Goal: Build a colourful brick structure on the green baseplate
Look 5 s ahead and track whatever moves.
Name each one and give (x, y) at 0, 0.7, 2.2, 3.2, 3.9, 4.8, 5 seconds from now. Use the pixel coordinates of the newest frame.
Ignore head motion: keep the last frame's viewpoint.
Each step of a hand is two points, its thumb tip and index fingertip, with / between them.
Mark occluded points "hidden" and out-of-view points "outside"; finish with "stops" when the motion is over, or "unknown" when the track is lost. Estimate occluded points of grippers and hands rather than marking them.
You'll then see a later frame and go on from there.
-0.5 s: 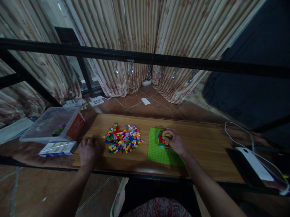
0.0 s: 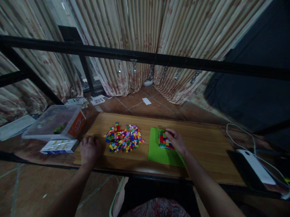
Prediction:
red toy brick: (118, 128) (118, 128) (120, 130) (146, 159) (173, 146) (169, 141) (169, 137)
right hand: (166, 133)/(165, 130) (164, 134)/(163, 134) (118, 130)/(117, 129) (151, 161)/(147, 155) (175, 148)/(173, 144) (170, 143)/(168, 140) (171, 141)/(169, 138)

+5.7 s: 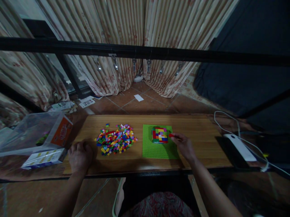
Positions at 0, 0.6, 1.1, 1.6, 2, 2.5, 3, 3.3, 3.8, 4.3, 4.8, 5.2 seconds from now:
red toy brick: (172, 135) (165, 136) (166, 135) (165, 133) (166, 133) (164, 135) stops
small dark toy brick: hidden hidden hidden hidden hidden hidden (131, 145) (132, 144) (142, 142) (166, 136) (162, 133) (160, 133)
right hand: (172, 137)/(171, 135) (166, 136)/(166, 134) (164, 134)/(165, 132) (164, 134)/(165, 132) (163, 134)/(164, 133) (167, 134)/(167, 134) (133, 148)/(130, 146) (134, 147)/(130, 146) (142, 144)/(141, 142) (165, 135)/(166, 132) (161, 133)/(163, 132) (160, 134)/(159, 133)

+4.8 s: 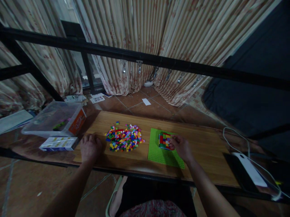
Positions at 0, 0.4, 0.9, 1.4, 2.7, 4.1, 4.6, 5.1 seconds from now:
right hand: (169, 138)/(170, 138) (167, 140)/(166, 138) (168, 140)/(167, 141) (169, 140)/(167, 136) (172, 135)/(170, 134) (139, 136)/(137, 132) (135, 133)/(134, 130) (134, 136)/(131, 133)

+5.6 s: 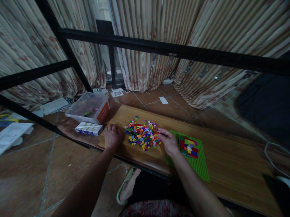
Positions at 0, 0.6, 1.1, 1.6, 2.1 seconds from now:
small pinkish-red toy brick: (158, 131) (167, 140) (171, 146) (190, 150) (201, 151)
right hand: (158, 134)/(158, 130) (170, 140)/(169, 138) (172, 147)/(169, 146) (191, 153)/(188, 150) (201, 152)/(199, 151)

